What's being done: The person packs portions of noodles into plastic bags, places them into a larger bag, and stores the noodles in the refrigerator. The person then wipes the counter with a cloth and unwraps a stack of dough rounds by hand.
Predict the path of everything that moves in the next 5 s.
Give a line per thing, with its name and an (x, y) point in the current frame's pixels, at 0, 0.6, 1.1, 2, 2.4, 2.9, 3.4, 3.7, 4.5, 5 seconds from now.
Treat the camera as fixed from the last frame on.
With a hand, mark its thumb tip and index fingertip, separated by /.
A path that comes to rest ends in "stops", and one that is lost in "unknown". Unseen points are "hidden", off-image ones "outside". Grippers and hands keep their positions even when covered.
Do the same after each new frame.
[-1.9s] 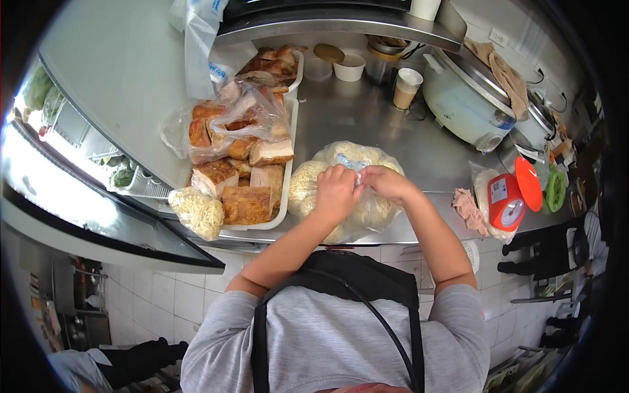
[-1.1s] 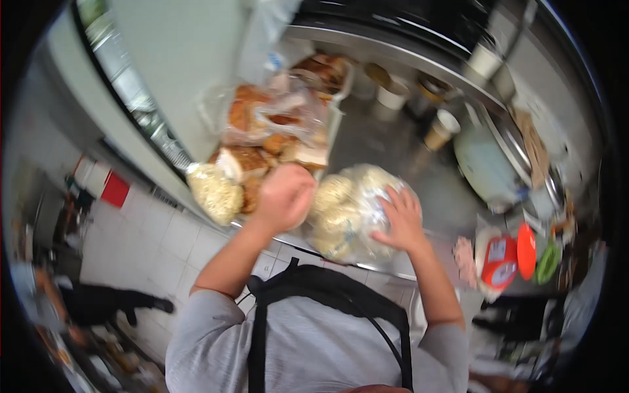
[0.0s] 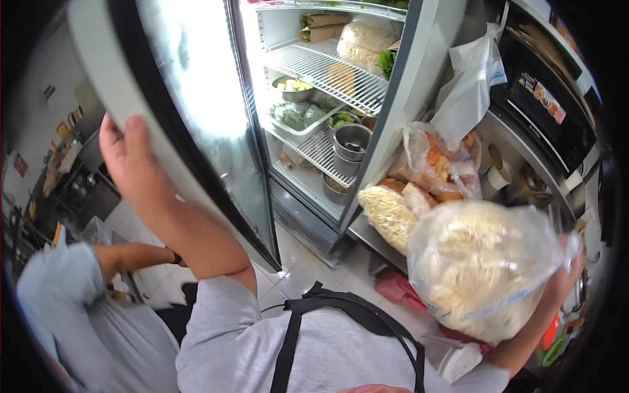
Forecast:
large plastic bag of noodle portions: (480, 269) (255, 80) (294, 34) (300, 40) (303, 41) (310, 44) (310, 44) (310, 44) hidden hidden
glass refrigerator door: (192, 113) (196, 61) (196, 61) (196, 61) (196, 61) (196, 61) (196, 61) (196, 61) (312, 139) (366, 121)
pink cloth: (511, 327) (511, 327) (511, 327) (511, 327) (511, 327) (511, 327) (511, 327) (511, 327) (516, 312) (515, 258)
left hand: (134, 117)/(120, 103) (244, 108)/(287, 99) (274, 31)/(299, 38) (273, 55)/(253, 46) (275, 58)/(253, 48) (279, 85)/(276, 83) (350, 97)/(366, 99) (349, 99)/(359, 100) (410, 166)/(388, 150) (469, 244)/(477, 227)
right hand: (557, 245)/(560, 241) (268, 26)/(268, 20) (290, 55)/(288, 35) (317, 109)/(332, 110) (362, 103)/(364, 103) (344, 155)/(342, 148) (457, 267)/(466, 269) (435, 287)/(452, 290) (520, 315)/(520, 314) (514, 256)/(521, 254)

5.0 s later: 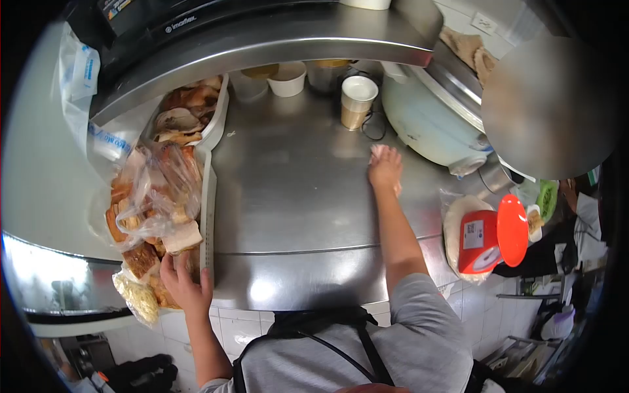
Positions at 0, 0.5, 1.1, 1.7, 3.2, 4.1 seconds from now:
pink cloth: (381, 157) (299, 154) (228, 140) (267, 264) hidden (439, 187)
red kitchen scale: (488, 238) (488, 238) (488, 238) (488, 238) (486, 236) (400, 175)
left hand: (201, 271)/(184, 254) (202, 294)/(187, 286) (202, 292)/(186, 286) (203, 294)/(188, 286) (467, 225)/(456, 230) (376, 162)/(374, 168)
right hand: (375, 159)/(387, 146) (301, 160)/(296, 150) (232, 143)/(222, 137) (261, 290)/(246, 284) (497, 238)/(489, 232) (447, 179)/(449, 171)

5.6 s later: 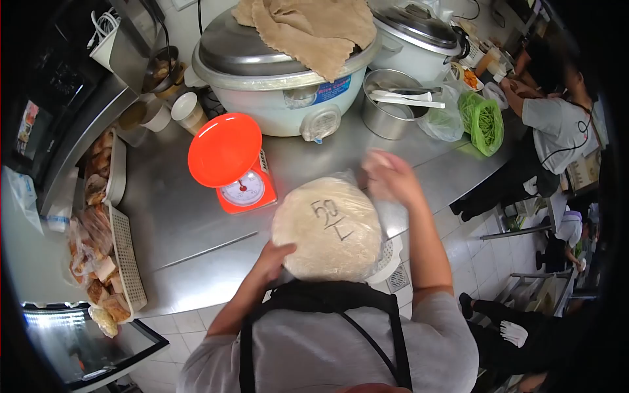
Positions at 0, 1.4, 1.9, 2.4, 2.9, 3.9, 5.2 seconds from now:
pink cloth: (377, 169) (412, 187) stops
red kitchen scale: (236, 169) (226, 164) (171, 188) (133, 185) stops
stack of dough rounds: (326, 230) (317, 223) (326, 223) (319, 223) (283, 220) (295, 205) (295, 205)
clear plastic bag with marker writing: (329, 226) (316, 220) (324, 219) (317, 220) (281, 217) (270, 227) (260, 232)
left hand: (295, 246)/(293, 229) (243, 157)/(213, 142) (182, 181)/(169, 166) (137, 182)/(119, 182) (251, 198)/(236, 181) (236, 244)/(236, 236) (235, 271)/(239, 265)
right hand: (376, 169)/(371, 154) (344, 207)/(361, 196) (354, 203)/(365, 200) (356, 202)/(353, 203) (318, 217)/(329, 215) (245, 243)/(245, 237) (244, 260)/(243, 258)

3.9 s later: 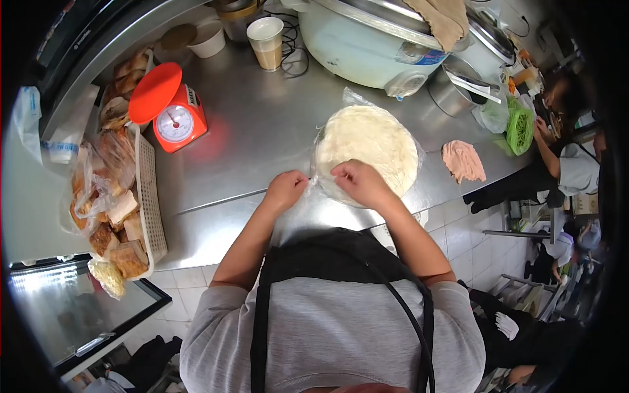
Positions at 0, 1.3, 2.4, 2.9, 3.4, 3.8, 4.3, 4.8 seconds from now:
clear plastic bag with marker writing: (352, 169) (365, 169) (367, 170) (377, 168) (371, 163) (374, 160) (374, 169) (357, 160)
left hand: (306, 184)/(303, 176) (331, 208)/(338, 201) (323, 201)/(327, 202) (346, 198)/(350, 204) (348, 183)/(337, 173) (375, 178)/(377, 165) (332, 178)/(327, 167) (345, 138)/(323, 123)
right hand: (338, 180)/(336, 173) (345, 196)/(342, 194) (351, 223)/(351, 217) (351, 177)/(346, 180) (353, 198)/(353, 191) (382, 155)/(364, 153) (347, 196)/(329, 188) (374, 160)/(379, 134)

